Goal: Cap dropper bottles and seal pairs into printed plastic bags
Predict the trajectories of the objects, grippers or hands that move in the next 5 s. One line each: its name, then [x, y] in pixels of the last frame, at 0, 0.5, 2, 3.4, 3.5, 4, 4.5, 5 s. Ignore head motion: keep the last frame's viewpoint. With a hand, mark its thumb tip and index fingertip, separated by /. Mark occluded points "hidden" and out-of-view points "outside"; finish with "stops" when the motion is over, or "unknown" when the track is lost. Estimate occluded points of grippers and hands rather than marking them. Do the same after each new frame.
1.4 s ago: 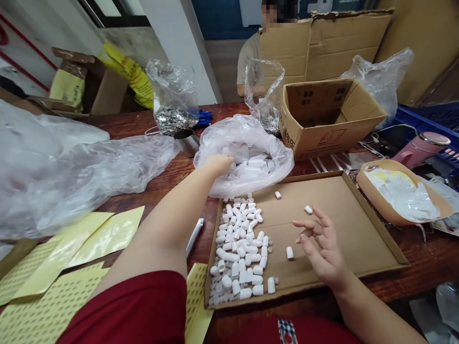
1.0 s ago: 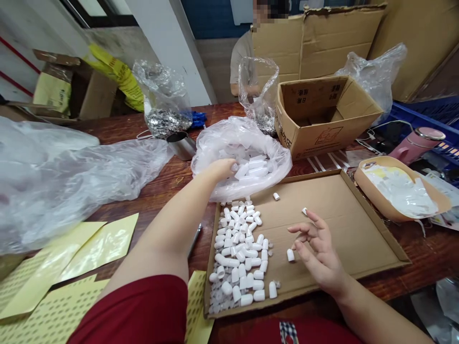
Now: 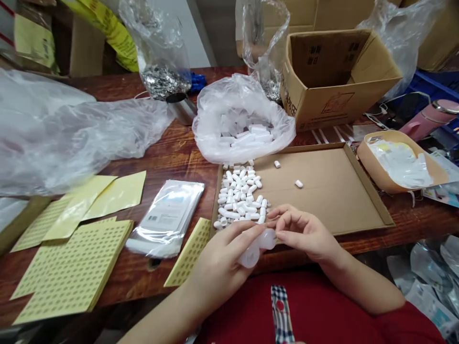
translucent dropper bottle: [250, 255] [245, 273] [209, 270] [254, 273] [254, 271] [297, 211] [301, 209] [252, 256]
translucent dropper bottle: [267, 239] [265, 250] [325, 198] stops
translucent dropper bottle: hidden hidden hidden hidden hidden hidden [247, 126] [235, 267]
left hand: [257, 247]/[268, 230] [252, 261]/[261, 243] [223, 280]/[224, 262] [262, 278]/[270, 249] [263, 279]/[269, 249] [271, 192]/[270, 176] [252, 130]/[252, 130] [249, 265]/[256, 249]
right hand: [279, 238]/[281, 238] [268, 255]/[272, 253] [273, 238]/[267, 238] [270, 269]/[260, 275] [270, 268]/[261, 274] [289, 217]/[291, 201] [298, 217]/[301, 197] [246, 271]/[251, 248]

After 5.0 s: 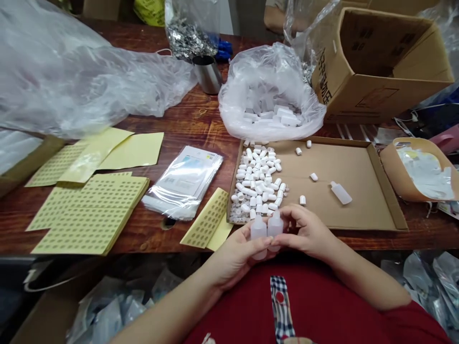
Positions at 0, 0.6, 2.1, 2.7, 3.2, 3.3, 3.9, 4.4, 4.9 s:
translucent dropper bottle: [275, 230] [271, 245] [281, 244] [281, 241] [280, 250] stops
translucent dropper bottle: [259, 237] [257, 243] [269, 243] [266, 240] [264, 244] [265, 246] [269, 249] stops
white bottle cap: [303, 200] [303, 200] [303, 200] [300, 201] [288, 242] [290, 243] [292, 248] [293, 250] [290, 246]
left hand: [276, 236]/[277, 225] [278, 250]/[278, 241] [286, 257]/[286, 247] [283, 256]/[284, 241] [282, 264]/[287, 254] [282, 267]/[286, 257] [284, 272]/[285, 257] [286, 271]/[284, 256] [284, 270]/[284, 252]
right hand: [270, 242]/[272, 223] [286, 196]/[285, 198] [281, 234]/[278, 242] [298, 205]/[294, 199] [294, 244]/[285, 240] [288, 244]/[292, 246] [291, 252]/[293, 249] [290, 255]/[286, 250] [290, 250]/[287, 249]

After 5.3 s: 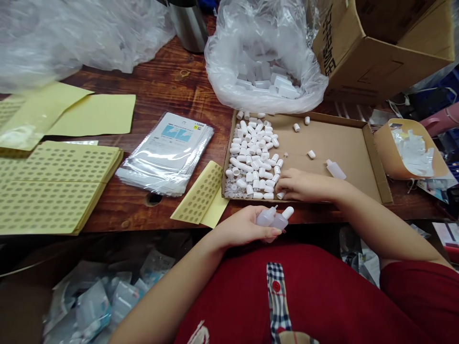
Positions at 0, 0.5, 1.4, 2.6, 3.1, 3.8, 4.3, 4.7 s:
translucent dropper bottle: [279, 222] [282, 227] [282, 230] [287, 233] [299, 223] [294, 225] [298, 224] [298, 223]
translucent dropper bottle: [265, 218] [267, 222] [268, 224] [265, 237] [280, 220] [277, 224] [279, 225] [281, 230]
white bottle cap: [288, 212] hidden hidden [289, 232] [302, 221] [296, 221] [301, 215] [296, 204]
white bottle cap: [280, 195] [280, 202] [278, 219] [265, 234] [279, 217] [276, 221] [280, 221] [278, 214]
printed plastic bag: [170, 148] [170, 148] [170, 148] [170, 148] [170, 148] [168, 139] [80, 55] [264, 158]
left hand: [286, 235]/[281, 229] [283, 243]/[283, 235] [284, 244]/[281, 234] [295, 251]/[296, 222] [187, 152]/[204, 142] [170, 135]/[145, 133] [73, 89]/[45, 60] [249, 170]/[263, 158]
right hand: [285, 196]/[280, 196] [279, 219]/[269, 215] [274, 220]/[277, 215] [319, 251]/[307, 184] [273, 231]/[268, 214] [273, 236]/[269, 218] [272, 244]/[267, 222] [283, 251]/[273, 230]

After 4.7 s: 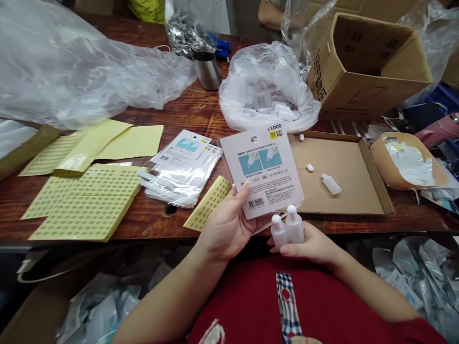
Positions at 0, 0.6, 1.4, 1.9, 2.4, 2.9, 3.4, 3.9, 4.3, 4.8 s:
printed plastic bag: [263, 172] [272, 200] [264, 210] [280, 217] [283, 218] [284, 219] [287, 214] [304, 207] [309, 211] [298, 210]
white adhesive backing strip: hidden hidden hidden hidden hidden hidden hidden hidden [319, 255] [305, 257]
left hand: [249, 182]/[261, 173] [272, 211]/[277, 202] [266, 207]/[265, 186] [285, 230]/[289, 207] [293, 235]/[298, 210] [292, 235]/[302, 217] [299, 218]/[301, 200] [313, 227]/[305, 211] [313, 233]/[301, 211] [296, 237]/[298, 230]
right hand: [281, 256]/[273, 238] [280, 241]/[294, 197] [298, 228]/[288, 206] [301, 226]/[306, 196] [303, 228]/[302, 208] [313, 222]/[313, 227] [312, 222]/[308, 213] [323, 221]/[319, 210] [330, 227]/[327, 220] [327, 236]/[330, 241]

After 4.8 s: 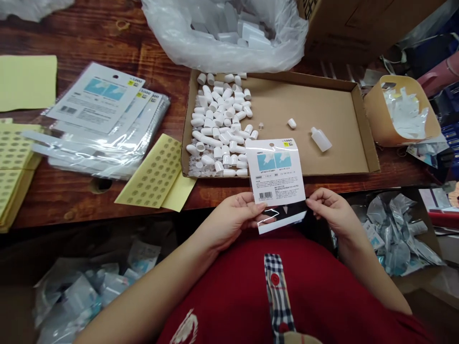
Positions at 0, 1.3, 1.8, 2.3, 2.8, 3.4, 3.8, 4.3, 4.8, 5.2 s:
printed plastic bag: [275, 175] [280, 169] [279, 166] [278, 167] [279, 172] stops
white adhesive backing strip: [282, 224] [294, 224] [376, 183] [407, 105] hidden hidden hidden hidden hidden hidden
left hand: [271, 205]/[274, 197] [280, 207]/[278, 191] [279, 203]/[274, 187] [280, 205]/[273, 188] [281, 210]/[276, 185] [272, 213]/[279, 185] [271, 205]/[277, 191] [262, 206]/[264, 207] [261, 211]/[261, 215] [258, 212]/[258, 220]
right hand: [307, 201]/[310, 205] [303, 239]/[304, 245] [397, 173]/[403, 174] [415, 109]/[415, 101] [449, 88]/[447, 91] [270, 228]/[268, 226] [272, 224]/[272, 222] [264, 217]/[266, 216] [264, 203]/[268, 208] [264, 203]/[268, 206]

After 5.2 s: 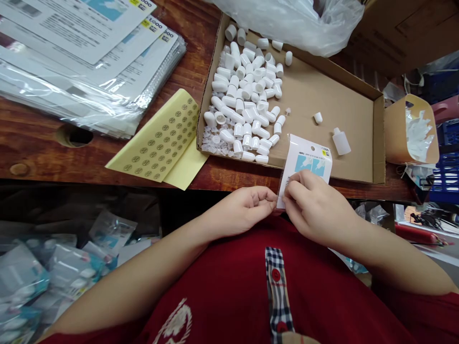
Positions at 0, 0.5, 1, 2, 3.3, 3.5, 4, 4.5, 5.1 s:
printed plastic bag: [307, 168] [307, 168] [308, 168] [308, 177] [289, 185] [289, 187] [297, 199] [310, 206] [316, 203]
left hand: [279, 205]/[276, 213] [282, 204]/[277, 211] [280, 202]/[275, 212] [302, 210]/[293, 199] [285, 204]/[280, 198] [282, 204]/[278, 199] [289, 223]/[287, 198] [297, 230]/[296, 198] [304, 228]/[308, 192]
right hand: [288, 196]/[288, 200] [287, 197]/[287, 200] [283, 189]/[287, 193] [331, 213]/[328, 214] [313, 208]/[310, 208] [312, 215]/[308, 214] [324, 226]/[312, 223] [334, 243]/[330, 241] [336, 243]/[330, 242]

